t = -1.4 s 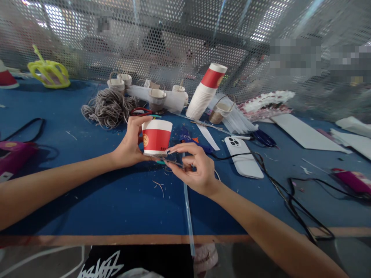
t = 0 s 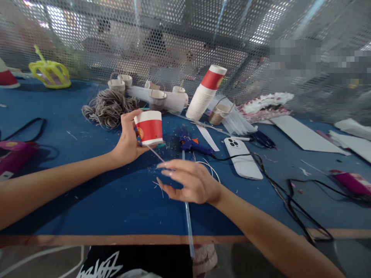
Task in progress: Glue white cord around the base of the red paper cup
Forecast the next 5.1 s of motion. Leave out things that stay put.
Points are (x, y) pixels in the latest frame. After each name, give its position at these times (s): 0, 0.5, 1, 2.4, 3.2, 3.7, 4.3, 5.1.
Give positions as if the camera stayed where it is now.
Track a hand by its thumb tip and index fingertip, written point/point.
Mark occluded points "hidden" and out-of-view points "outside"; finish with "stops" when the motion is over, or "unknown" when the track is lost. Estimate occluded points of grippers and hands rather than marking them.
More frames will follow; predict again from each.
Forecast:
red and white paper cup: (147, 127) (141, 119) (150, 127) (154, 132) (154, 132) stops
right hand: (164, 184)/(164, 182) (188, 153)/(188, 142) (196, 150)/(193, 138) (180, 157)/(188, 159) (181, 157)/(191, 158) (183, 157)/(193, 160) (186, 157)/(193, 161) (188, 157)/(197, 160)

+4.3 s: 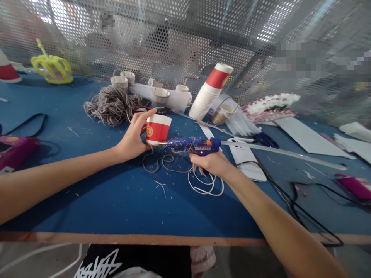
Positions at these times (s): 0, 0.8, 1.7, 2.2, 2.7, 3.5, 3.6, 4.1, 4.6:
red and white paper cup: (158, 130) (159, 128) (160, 126) (160, 125) (156, 121) (154, 124) (154, 124) (155, 128) (153, 130)
blue hot glue gun: (196, 145) (199, 145) (205, 144) (207, 144) (208, 143) (189, 141) stops
greyish cord strand: (162, 161) (162, 161) (162, 161) (162, 161) (162, 161) (162, 161) (162, 161) (154, 165) (170, 149)
left hand: (159, 146)/(156, 111) (159, 148)/(155, 114) (157, 148)/(153, 114) (156, 147)/(152, 113) (155, 144)/(150, 114) (162, 142)/(150, 107) (162, 141)/(151, 103) (161, 143)/(153, 103) (162, 142)/(151, 107)
right hand: (189, 157)/(197, 161) (192, 157)/(201, 161) (194, 157)/(204, 167) (195, 158)/(204, 167) (194, 156)/(205, 167) (199, 148)/(201, 132) (191, 145)/(195, 137) (156, 162)/(173, 151) (181, 147)/(180, 146)

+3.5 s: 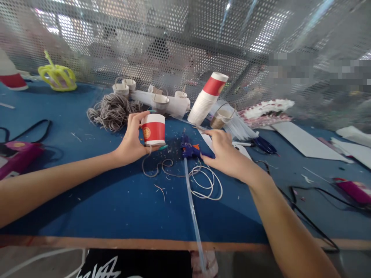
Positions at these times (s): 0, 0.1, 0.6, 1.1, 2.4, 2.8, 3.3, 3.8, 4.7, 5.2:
red and white paper cup: (154, 130) (154, 130) (155, 134) (153, 135) (156, 139) (157, 140) (157, 139) (158, 139) (158, 138) (160, 138)
greyish cord strand: (161, 165) (161, 165) (154, 169) (169, 153) (179, 149) (180, 148) (182, 148) stops
left hand: (162, 147)/(150, 114) (162, 146)/(151, 110) (161, 148)/(153, 111) (161, 147)/(151, 113) (168, 153)/(156, 118) (168, 154)/(156, 118) (167, 154)/(158, 119) (166, 155)/(157, 119) (165, 156)/(156, 118) (167, 161)/(156, 119)
right hand: (197, 153)/(199, 137) (190, 150)/(193, 142) (156, 167)/(173, 156) (180, 152)/(179, 151) (167, 157)/(185, 138) (164, 157)/(185, 137) (171, 156)/(188, 135) (174, 153)/(190, 134) stops

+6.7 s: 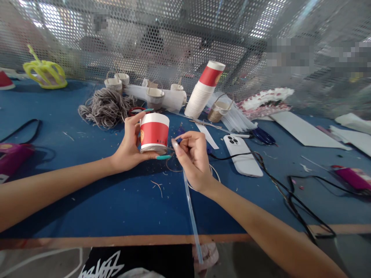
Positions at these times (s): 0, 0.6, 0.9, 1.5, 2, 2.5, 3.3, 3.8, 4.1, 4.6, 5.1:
red and white paper cup: (154, 134) (155, 134) (156, 136) (155, 136) (155, 136) (155, 136) (153, 134) (153, 135) (157, 135) (155, 135) (145, 122)
blue hot glue gun: (181, 137) (181, 137) (181, 137) (181, 137) (181, 137) (181, 137) (181, 137) (181, 137) (181, 137) (181, 137) (187, 145)
greyish cord strand: (172, 151) (176, 153) (177, 154) (173, 156) (174, 156) (173, 156) (170, 157) (167, 156) (166, 156) stops
left hand: (159, 160)/(146, 114) (160, 163)/(148, 114) (160, 165)/(150, 116) (158, 166)/(150, 117) (157, 166)/(151, 117) (157, 164)/(151, 116) (156, 160)/(146, 111) (159, 164)/(151, 110) (160, 161)/(155, 113) (160, 159)/(150, 116) (150, 149)/(138, 111)
right hand: (175, 146)/(179, 139) (169, 151)/(178, 140) (168, 155)/(179, 140) (173, 158)/(178, 142) (174, 168)/(167, 150) (173, 167)/(169, 150) (166, 163)/(172, 138) (163, 165)/(174, 123) (167, 163)/(173, 123) (178, 158)/(177, 121) (190, 152)/(190, 139)

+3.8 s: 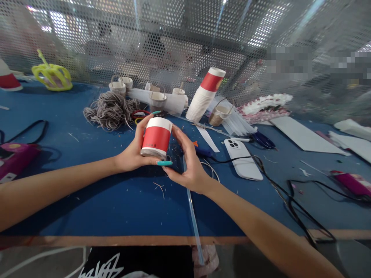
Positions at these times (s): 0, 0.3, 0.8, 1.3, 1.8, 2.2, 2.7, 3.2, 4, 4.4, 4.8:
red and white paper cup: (157, 138) (160, 138) (158, 138) (149, 125) (155, 131) (154, 131) (155, 131) (155, 131) (154, 128) stops
blue hot glue gun: (199, 150) (199, 150) (199, 150) (189, 148) (212, 126) (196, 144) (193, 146) (193, 146) (198, 145) (199, 143) (201, 143)
left hand: (162, 166)/(155, 114) (163, 163)/(159, 116) (162, 161)/(154, 120) (154, 151)/(142, 115) (162, 153)/(146, 116) (161, 148)/(149, 114) (160, 148)/(150, 114) (159, 148)/(149, 114) (158, 150)/(145, 113) stops
right hand: (165, 167)/(177, 126) (170, 165)/(177, 127) (180, 160)/(180, 125) (192, 155)/(192, 142) (196, 137)/(200, 138) (182, 155)/(189, 159) (180, 157)/(188, 162) (182, 158)/(187, 160) (185, 155)/(191, 158) (187, 154)/(193, 158) (189, 154)/(196, 159)

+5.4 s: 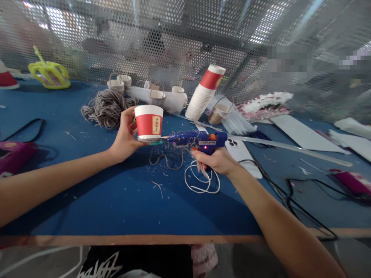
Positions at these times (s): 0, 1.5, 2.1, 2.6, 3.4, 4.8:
red and white paper cup: (149, 124) (148, 124) (150, 126) (152, 130) (155, 135) (159, 138)
blue hot glue gun: (200, 140) (187, 140) stops
greyish cord strand: (165, 157) (165, 157) (165, 160) (167, 158) (165, 157) (170, 162)
left hand: (155, 146)/(139, 109) (154, 148)/(137, 111) (158, 148)/(142, 113) (158, 150)/(147, 114) (160, 154)/(154, 119) (157, 156)/(159, 122)
right hand: (188, 153)/(197, 159) (180, 147)/(187, 131) (174, 145)/(176, 139) (167, 149)/(175, 154) (159, 159)/(171, 164) (169, 154)/(170, 145)

